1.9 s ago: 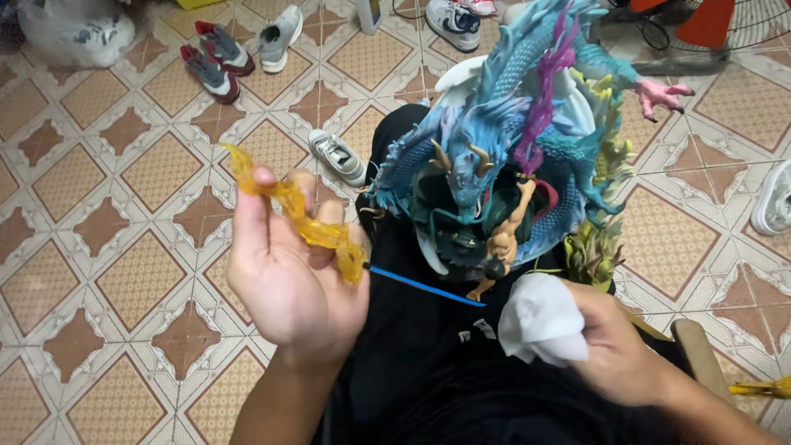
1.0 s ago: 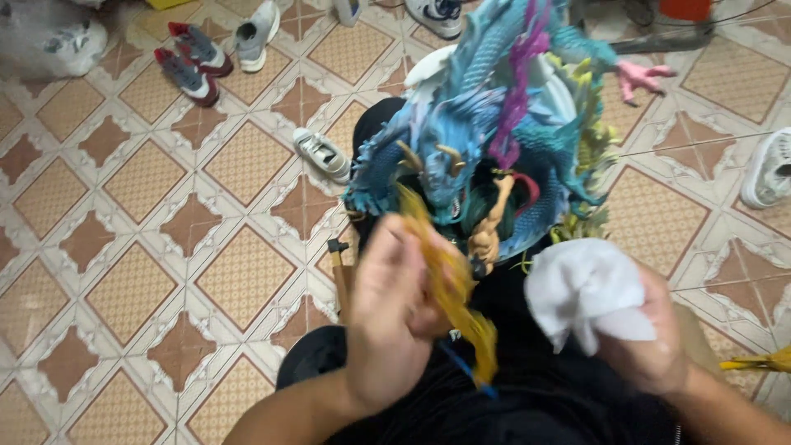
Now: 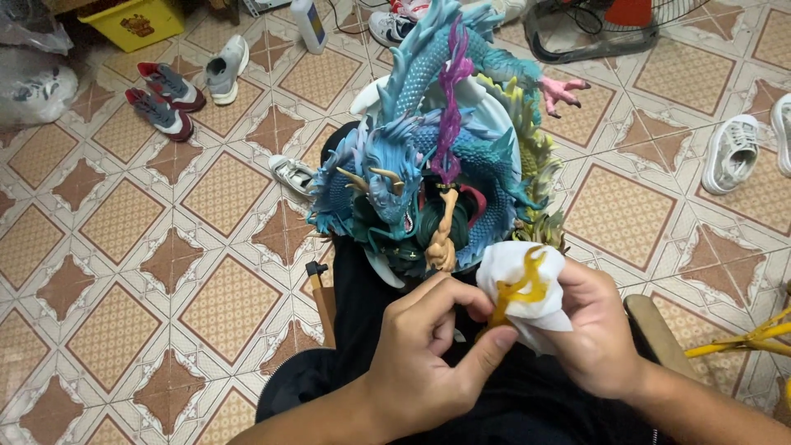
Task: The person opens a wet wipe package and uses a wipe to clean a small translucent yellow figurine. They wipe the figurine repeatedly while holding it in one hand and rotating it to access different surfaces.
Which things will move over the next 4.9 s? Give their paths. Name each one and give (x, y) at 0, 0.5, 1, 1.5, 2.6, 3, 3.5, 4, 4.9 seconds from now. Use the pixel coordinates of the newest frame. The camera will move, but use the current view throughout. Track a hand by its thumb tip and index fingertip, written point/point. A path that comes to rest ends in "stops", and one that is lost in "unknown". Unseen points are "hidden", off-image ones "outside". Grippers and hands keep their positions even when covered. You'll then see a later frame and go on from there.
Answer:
translucent yellow flame piece: (514, 294) (500, 303) (514, 306) (516, 331) (510, 296) (512, 304) (548, 303) (563, 333) (330, 239)
small blue toy sword: hidden hidden hidden (428, 419) hidden hidden hidden hidden (411, 343)
white wet wipe: (525, 287) (532, 292) (523, 289) (534, 290) (513, 292) (516, 305) (544, 301) (572, 257) (445, 361)
left hand: (514, 333)/(489, 312) (495, 328)/(487, 325) (483, 321)/(485, 321) (486, 330)/(502, 352) (500, 326)/(487, 312) (488, 315)/(481, 299) (523, 345)/(492, 307) (506, 342)/(502, 324) (374, 276)/(378, 268)
right hand: (519, 307)/(503, 271) (522, 297)/(506, 267) (527, 321)/(505, 302) (537, 321)/(524, 288) (504, 312)/(509, 316) (500, 328)/(488, 307) (547, 316)/(527, 292) (568, 249)/(558, 254) (436, 367)/(437, 367)

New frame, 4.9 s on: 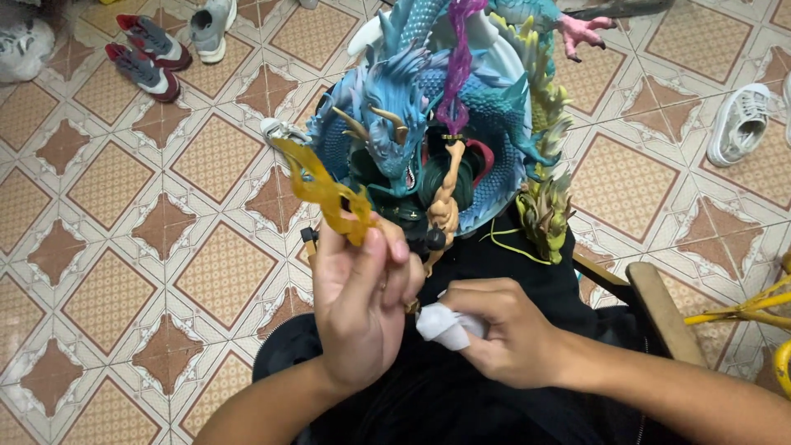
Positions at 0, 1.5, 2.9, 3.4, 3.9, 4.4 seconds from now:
translucent yellow flame piece: (329, 195) (457, 294) (466, 307) (545, 277) (502, 282) (519, 272)
small blue toy sword: (414, 307) (522, 249) (494, 254) (465, 277) (431, 354) (424, 268)
white wet wipe: (447, 326) (570, 244) (494, 302) (578, 282) (522, 298) (521, 285)
left hand: (376, 236)/(380, 228) (487, 292)/(461, 315) (440, 308)/(438, 315) (461, 290)/(440, 301) (450, 358)/(425, 342) (435, 284)/(453, 274)
right hand: (438, 332)/(438, 332) (598, 239)/(559, 232) (513, 310)/(486, 286) (560, 316)/(551, 275) (520, 302)/(503, 287) (520, 291)/(504, 263)

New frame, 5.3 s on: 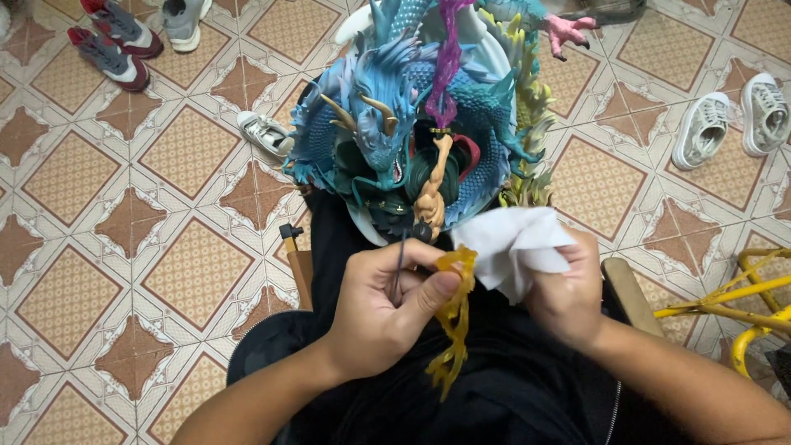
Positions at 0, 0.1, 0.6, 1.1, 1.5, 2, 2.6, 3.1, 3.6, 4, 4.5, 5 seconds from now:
translucent yellow flame piece: (455, 319) (459, 328) (477, 323) (470, 306) (472, 270) (437, 270) (460, 259) (502, 210) (492, 243) (505, 260) (528, 272) (506, 260)
small blue toy sword: (399, 274) (405, 277) (411, 281) (406, 279) (395, 285) (355, 266) (371, 278) (404, 302) (393, 362) (372, 305) (411, 303) (410, 298)
white wet wipe: (514, 247) (514, 245) (512, 262) (505, 253) (544, 241) (552, 263) (485, 296) (503, 260) (502, 286) (499, 303) (541, 288) (544, 280)
left hand: (456, 279)/(458, 281) (465, 287)/(459, 292) (475, 292)/(480, 300) (472, 307)/(462, 314) (469, 301)/(469, 259) (441, 271)/(446, 268) (465, 291)/(451, 269) (484, 292)/(466, 277) (468, 311)/(468, 302) (445, 306)/(443, 292) (456, 305)/(466, 303) (445, 288)/(448, 306)
right hand: (518, 247)/(498, 237) (524, 248)/(496, 230) (508, 266)/(486, 264) (496, 264)/(486, 252) (543, 249)/(544, 240) (560, 280)/(540, 261) (467, 306)/(455, 276) (499, 269)/(480, 237) (508, 296)/(464, 257) (502, 326)/(469, 275) (530, 287)/(530, 267) (566, 253)/(514, 240)

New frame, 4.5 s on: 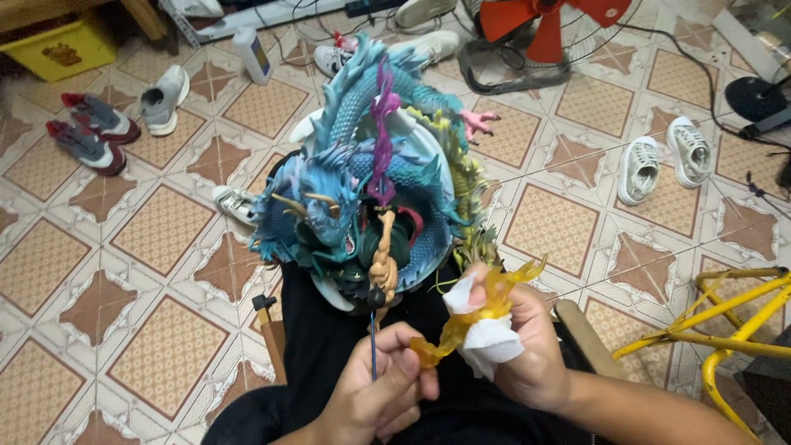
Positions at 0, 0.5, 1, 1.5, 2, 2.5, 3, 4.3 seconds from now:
translucent yellow flame piece: (475, 316) (457, 308) (464, 324) (452, 328) (462, 321) (402, 273) (350, 249) (285, 247)
small blue toy sword: (373, 358) (372, 354) (372, 355) (345, 369) (356, 362) (323, 375) (296, 372) (376, 355)
white wet wipe: (484, 331) (492, 323) (512, 299) (543, 287) (508, 277) (525, 265) (400, 411) (439, 388)
left hand: (415, 355)/(427, 353) (404, 340)/(410, 357) (409, 356)/(421, 353) (389, 368)/(399, 361) (423, 369)/(422, 358) (364, 348)/(366, 336) (315, 341)/(317, 330) (325, 337)/(308, 328)
right hand: (474, 331)/(473, 312) (507, 295)/(462, 288) (526, 273)/(479, 241) (592, 313)/(510, 247) (508, 269)/(491, 248) (544, 253)/(505, 232) (373, 425)/(360, 408) (408, 399)/(420, 398)

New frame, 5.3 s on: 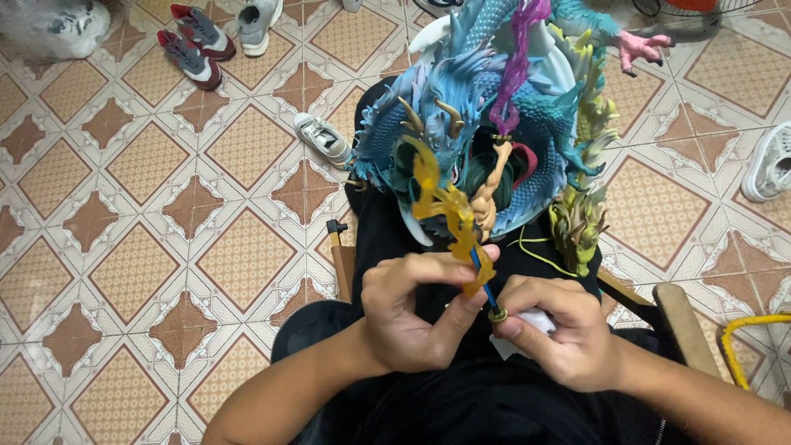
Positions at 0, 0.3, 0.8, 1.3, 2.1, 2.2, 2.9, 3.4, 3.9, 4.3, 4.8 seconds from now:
translucent yellow flame piece: (450, 213) (443, 195) (454, 200) (475, 211) (489, 238) (485, 234) (466, 244) (460, 267) (475, 249) (534, 237) (483, 288)
small blue toy sword: (486, 284) (470, 271) (474, 265) (481, 266) (492, 256) (488, 256) (464, 250) (460, 275) (476, 266) (516, 260) (525, 283)
white wet wipe: (524, 331) (518, 330) (519, 335) (514, 335) (527, 318) (527, 317) (521, 318) (505, 342) (514, 331) (510, 335) (522, 319)
left hand: (484, 292)/(467, 273) (466, 277)/(437, 219) (473, 284)/(447, 228) (479, 287)/(464, 230) (498, 300)/(479, 247) (496, 293)/(476, 249) (468, 266)/(435, 209) (439, 262)/(434, 240) (462, 276)/(468, 235) (503, 310)/(506, 246) (468, 299)/(469, 266)
right hand: (502, 325)/(499, 325) (498, 324)/(496, 325) (500, 321)/(498, 327) (502, 317)/(499, 324) (508, 307)/(506, 308) (506, 305)/(504, 305) (499, 304)/(501, 308) (486, 323)/(486, 333) (497, 314)/(493, 316) (494, 310)/(476, 296) (490, 312)/(484, 292)

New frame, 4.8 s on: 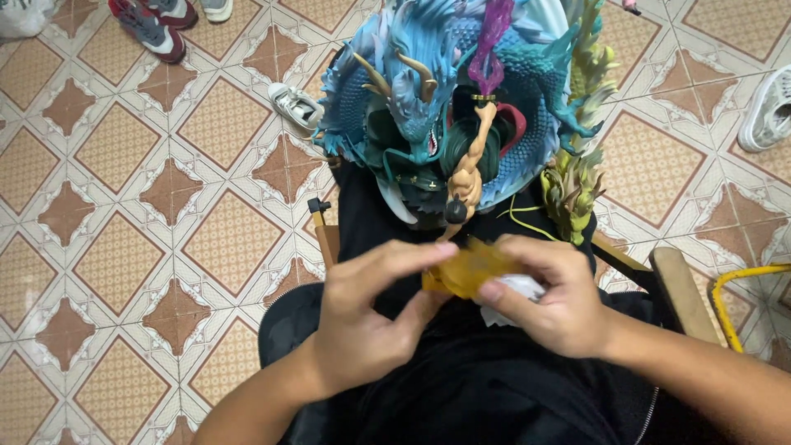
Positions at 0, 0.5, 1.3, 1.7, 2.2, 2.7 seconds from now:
translucent yellow flame piece: (470, 269) (548, 275) (545, 277) (545, 277) (537, 300) (538, 283)
small blue toy sword: (515, 260) (524, 282) (512, 275) (513, 273) (506, 286) (519, 283)
white wet wipe: (513, 299) (526, 322) (525, 323) (525, 322) (501, 334) (524, 328)
left hand: (453, 285)/(452, 250) (473, 288)/(471, 252) (438, 256)/(434, 231) stops
right hand: (479, 294)/(472, 272) (520, 285)/(500, 261) (523, 285)/(510, 257) (528, 285)/(518, 254) (514, 299)/(517, 263) (517, 289)/(505, 268)

